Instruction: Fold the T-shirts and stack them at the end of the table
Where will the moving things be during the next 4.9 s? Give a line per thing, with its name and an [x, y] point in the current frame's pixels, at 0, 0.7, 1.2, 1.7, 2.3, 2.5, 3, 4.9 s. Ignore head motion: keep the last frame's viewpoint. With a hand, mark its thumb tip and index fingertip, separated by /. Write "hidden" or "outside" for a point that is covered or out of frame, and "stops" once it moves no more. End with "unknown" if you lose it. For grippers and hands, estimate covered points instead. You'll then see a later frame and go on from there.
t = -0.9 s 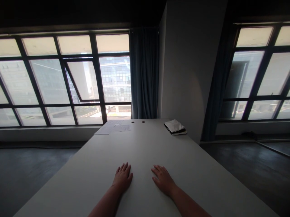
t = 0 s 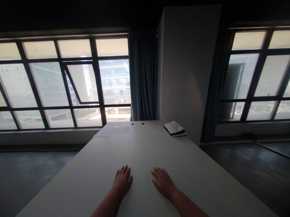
right hand: [154, 181]/[151, 172] [154, 181]/[151, 172] [154, 181]/[152, 172] [154, 181]/[152, 172] [154, 181]/[152, 172] [154, 181]/[151, 172] [154, 180]/[152, 172] [175, 136]/[176, 136]

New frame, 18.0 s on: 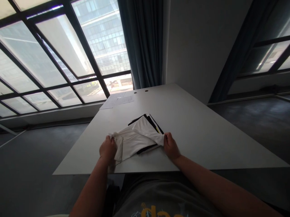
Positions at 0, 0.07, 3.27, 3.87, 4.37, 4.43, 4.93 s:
white T-shirt: [135, 139] [134, 139] hidden [109, 111] stops
plain black T-shirt: [147, 148] [147, 148] [147, 148] [138, 129] [138, 130] stops
left hand: [113, 139]/[111, 140] [105, 139]/[104, 141] unknown

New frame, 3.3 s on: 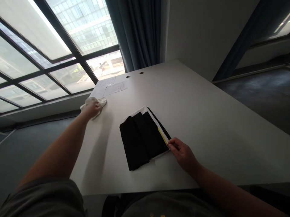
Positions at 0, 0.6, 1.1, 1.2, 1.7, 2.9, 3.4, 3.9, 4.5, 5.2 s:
plain black T-shirt: [141, 140] [133, 147] [134, 143] [134, 143] [133, 142] hidden [87, 115] stops
black T-shirt with yellow and white print: [163, 136] [163, 136] [163, 136] [163, 136] [163, 136] [163, 136] [163, 136] [143, 133] [132, 147] [133, 147]
right hand: [169, 145]/[169, 147] [168, 145]/[168, 148] [168, 145]/[169, 148] [168, 145]/[169, 148] [168, 146]/[168, 147] [168, 145]/[169, 148] [169, 145]/[169, 148] [163, 149]/[160, 141] [171, 144]/[169, 144] [170, 144]/[169, 144]

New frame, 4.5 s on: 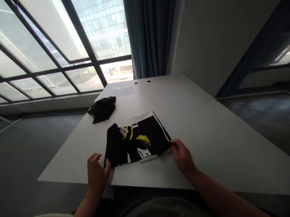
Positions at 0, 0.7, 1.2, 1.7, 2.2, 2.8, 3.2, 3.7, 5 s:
black T-shirt with yellow and white print: [137, 142] [138, 142] [140, 143] [139, 141] [83, 71] [107, 102] stops
white T-shirt: [142, 116] [142, 116] [142, 116] [142, 116] [142, 116] [142, 116] [142, 116] [149, 137] [139, 142]
left hand: [109, 158]/[105, 155] [142, 161]/[141, 160] [144, 162]/[150, 147] [140, 153]/[144, 148] [61, 29]/[52, 31] [111, 120]/[108, 116] [145, 145]/[145, 137] [135, 144]/[133, 149] [146, 174]/[147, 177]
right hand: [172, 145]/[170, 145] [171, 144]/[170, 145] [173, 140]/[173, 145] [171, 148]/[171, 151] [166, 151]/[164, 153] [163, 156]/[163, 159] [169, 151]/[165, 145] [166, 146]/[167, 142] [171, 148]/[172, 139]

